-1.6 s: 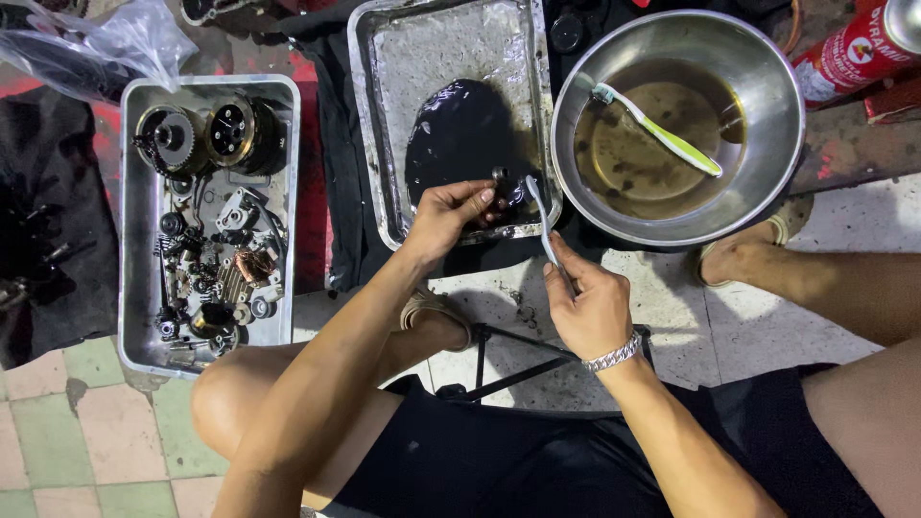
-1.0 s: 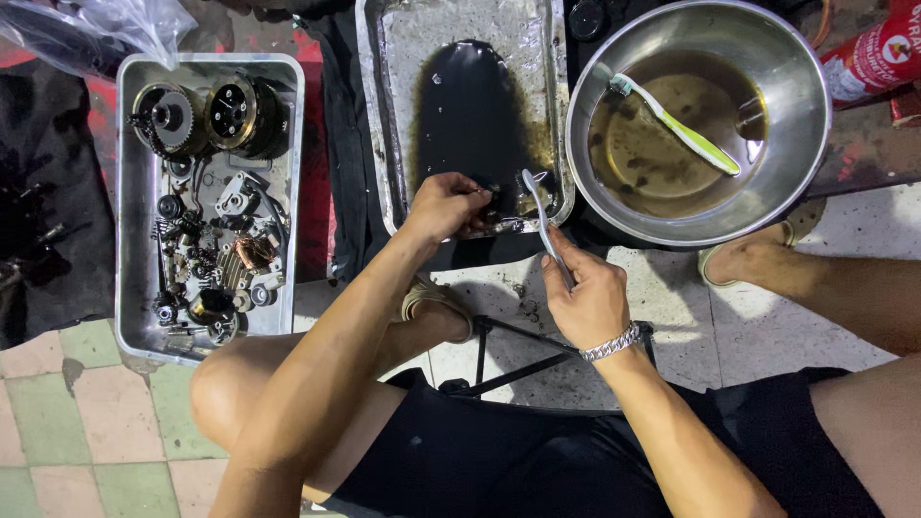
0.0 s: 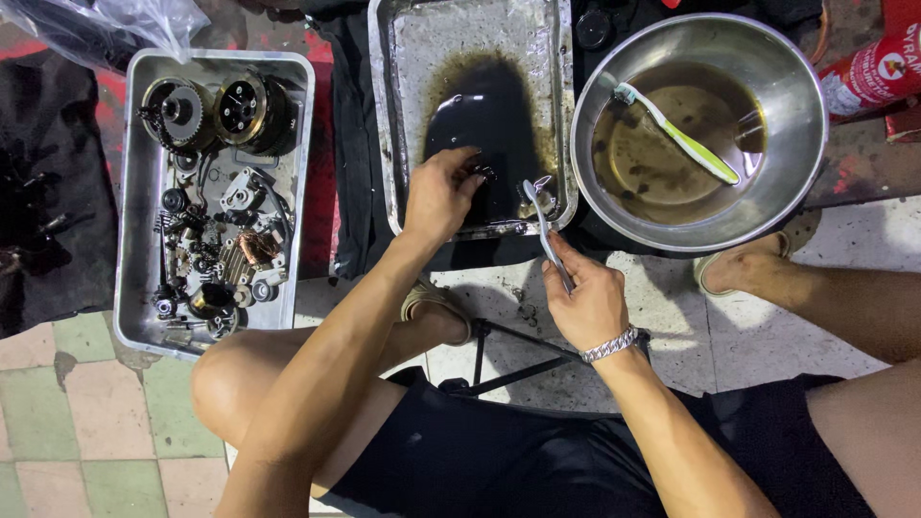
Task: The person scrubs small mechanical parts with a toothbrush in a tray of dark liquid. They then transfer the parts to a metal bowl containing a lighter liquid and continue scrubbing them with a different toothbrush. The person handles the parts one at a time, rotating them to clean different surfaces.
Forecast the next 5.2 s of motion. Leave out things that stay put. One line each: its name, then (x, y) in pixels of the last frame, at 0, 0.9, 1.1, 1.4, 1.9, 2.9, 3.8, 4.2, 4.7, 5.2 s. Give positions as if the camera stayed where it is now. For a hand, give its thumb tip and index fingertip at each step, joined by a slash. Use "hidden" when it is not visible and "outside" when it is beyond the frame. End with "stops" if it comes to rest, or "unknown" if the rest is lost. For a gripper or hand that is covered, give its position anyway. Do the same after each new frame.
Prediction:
grey-white toothbrush with dark bristles: (544, 233) (520, 230) (521, 239) (523, 240) (522, 244) (522, 247) (534, 236) (537, 244) (530, 231) (536, 242)
small dark metal engine part: (482, 173) (502, 189) stops
left hand: (478, 179)/(474, 149) (505, 190)/(499, 176) (506, 194)/(500, 180) (507, 198)/(503, 184) (506, 201)/(501, 185) (505, 200)/(502, 184) (504, 194)/(499, 178) stops
right hand: (548, 265)/(551, 231) (524, 256)/(524, 224) (528, 265)/(529, 239) (527, 256)/(529, 232) (534, 276)/(530, 247) (529, 276)/(526, 248) (542, 266)/(533, 236) (548, 275)/(540, 243) (539, 261)/(530, 231) (548, 278)/(535, 243)

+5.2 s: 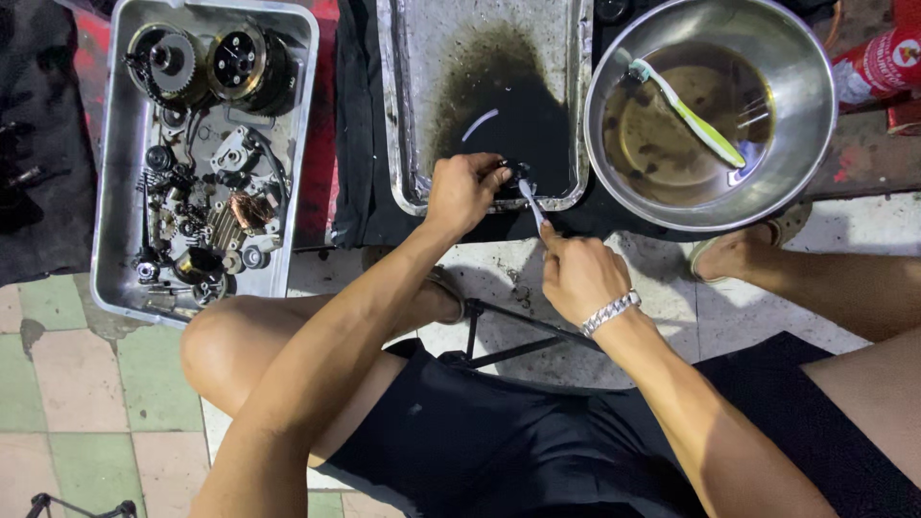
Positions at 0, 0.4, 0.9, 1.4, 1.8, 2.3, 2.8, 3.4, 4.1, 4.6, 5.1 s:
grey-white toothbrush with dark bristles: (543, 223) (551, 206) (554, 202) (556, 198) (555, 199) (535, 215) (526, 221) (524, 223) (528, 223) (513, 221) (522, 232)
small dark metal engine part: (511, 170) (504, 160) (501, 158) (506, 149) (507, 149) (488, 171) (482, 174) (488, 171) (499, 173) stops
left hand: (508, 170)/(499, 157) (499, 171)/(493, 157) (495, 157)/(497, 143) (495, 150)/(503, 127) (501, 150)/(508, 128) (490, 168)/(482, 159) (484, 164)/(480, 158) (489, 168)/(483, 158) (496, 176)/(492, 162) stops
right hand: (554, 259)/(541, 224) (556, 230)/(558, 203) (558, 230)/(561, 202) (561, 231)/(565, 200) (560, 233)/(565, 202) (540, 237)/(537, 205) (531, 246)/(524, 217) (534, 254)/(526, 222) (539, 251)/(532, 227) (515, 237)/(511, 209) (526, 241)/(520, 224)

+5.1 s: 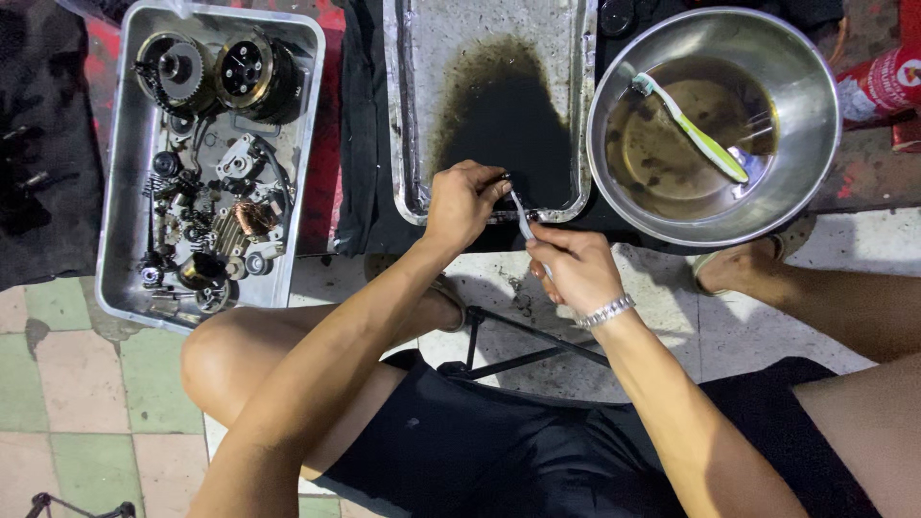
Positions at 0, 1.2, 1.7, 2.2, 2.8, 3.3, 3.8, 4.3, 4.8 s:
grey-white toothbrush with dark bristles: (528, 237) (528, 220) (540, 203) (550, 142) (555, 129) (551, 133) (541, 137) (550, 137) (556, 122)
small dark metal engine part: (507, 181) (512, 177) (507, 175) (510, 171) (513, 174) (518, 183) (524, 176) (522, 175) (530, 174)
left hand: (506, 184)/(500, 170) (508, 185)/(505, 171) (502, 180)/(498, 163) (491, 167)/(491, 146) (485, 175)/(489, 155) (496, 187)/(483, 158) (511, 170)/(513, 156) (498, 170)/(502, 147) (481, 158)/(486, 133)
right hand: (532, 247)/(526, 230) (528, 239)/(526, 214) (545, 230)/(549, 199) (530, 170)/(532, 192) (537, 175)/(535, 186) (546, 181)/(545, 193) (556, 181)/(553, 194) (554, 178)/(552, 188) (544, 183)/(533, 178)

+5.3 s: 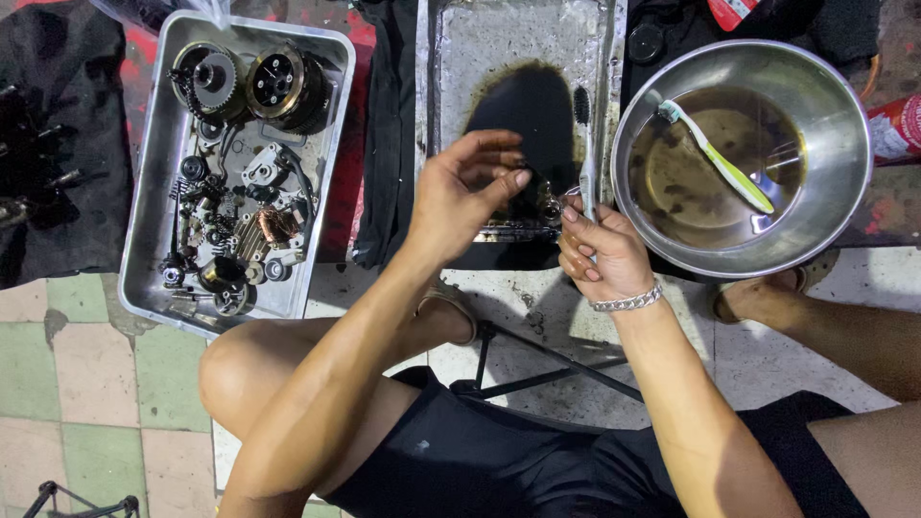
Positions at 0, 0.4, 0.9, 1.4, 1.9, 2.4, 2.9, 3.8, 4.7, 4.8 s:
grey-white toothbrush with dark bristles: (589, 155) (568, 180) (550, 207) (537, 210) (538, 191) (542, 191) (543, 195) (536, 205) (548, 197) (547, 192)
small dark metal engine part: (563, 206) (535, 219) (494, 202) (493, 189) (496, 185) (499, 186) (497, 183) (493, 178) (498, 181) (500, 181)
left hand: (524, 177)/(518, 144) (535, 195)/(523, 207) (506, 187)/(498, 204) (501, 162)/(501, 188) (499, 159)/(505, 179) (502, 165)/(506, 186) (500, 159)/(502, 182) (495, 157)/(500, 177) (505, 157)/(505, 179) (504, 158)/(504, 181)
right hand: (573, 214)/(567, 210) (549, 216)/(547, 210) (565, 225)/(563, 200) (550, 238)/(548, 212) (555, 232)/(555, 195) (560, 229)/(557, 191) (559, 231)/(558, 197) (556, 242)/(551, 219) (565, 233)/(562, 195) (567, 231)/(564, 193)

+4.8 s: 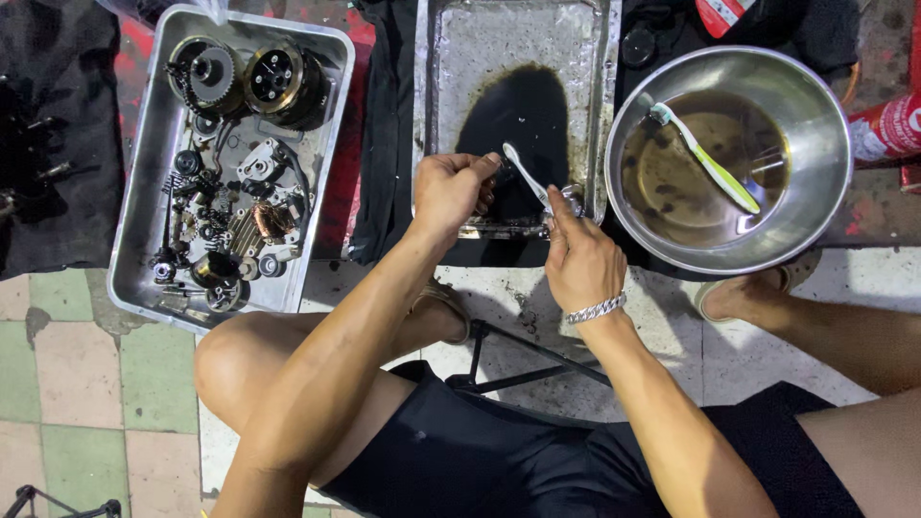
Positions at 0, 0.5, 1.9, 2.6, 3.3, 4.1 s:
grey-white toothbrush with dark bristles: (537, 189) (536, 193) (564, 199) (566, 194) (567, 185) (549, 208)
left hand: (495, 154)/(495, 177) (498, 158)/(496, 180) (498, 187)/(491, 178) (505, 176)/(503, 184) (499, 165)/(505, 164) (506, 174)/(495, 164)
right hand: (555, 228)/(553, 190) (550, 228)/(550, 194) (571, 215)/(568, 200) (571, 220)/(566, 209) (563, 226)/(564, 203) (549, 244)/(547, 226)

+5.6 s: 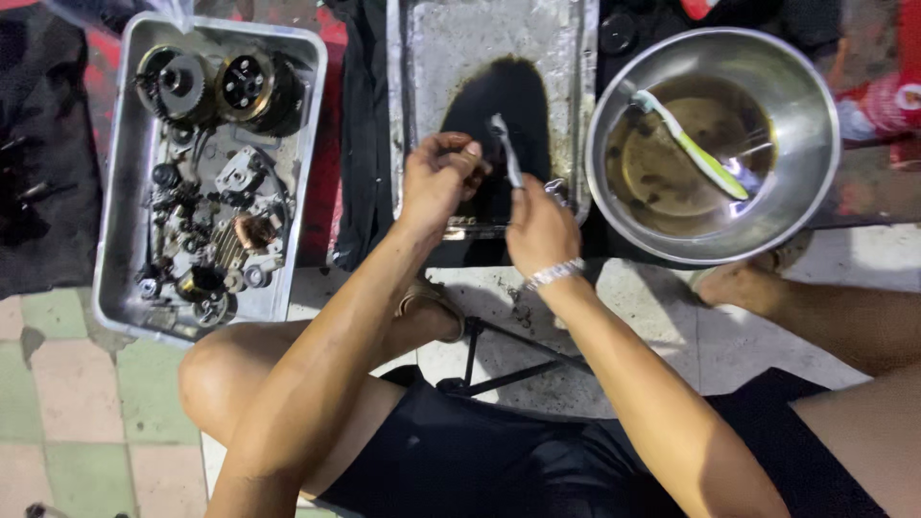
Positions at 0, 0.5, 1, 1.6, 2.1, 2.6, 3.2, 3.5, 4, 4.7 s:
grey-white toothbrush with dark bristles: (514, 167) (469, 180) stops
green and white toothbrush: (689, 145) (689, 145) (646, 160) (665, 189) (688, 184) (649, 204) (670, 203) (663, 210) (660, 210) (645, 202)
small dark metal engine part: (473, 167) (496, 131) (570, 144) (561, 180) (579, 188) (586, 189) (596, 191) stops
left hand: (476, 146)/(470, 141) (502, 105)/(493, 100) (566, 164)/(560, 135) (559, 180)/(564, 162) (582, 200)/(579, 178) (585, 198)/(580, 184) (572, 205)/(583, 179) (565, 207)/(574, 189) (556, 202)/(571, 182) (568, 203)/(576, 186)
right hand: (520, 190)/(525, 175) (575, 194)/(582, 180) (662, 194)/(673, 181) (663, 225)/(673, 191) (669, 216)/(683, 221) (654, 247)/(653, 228) (676, 247)/(666, 210) (673, 252)/(665, 224) (669, 255)/(667, 228) (636, 232)/(623, 249)

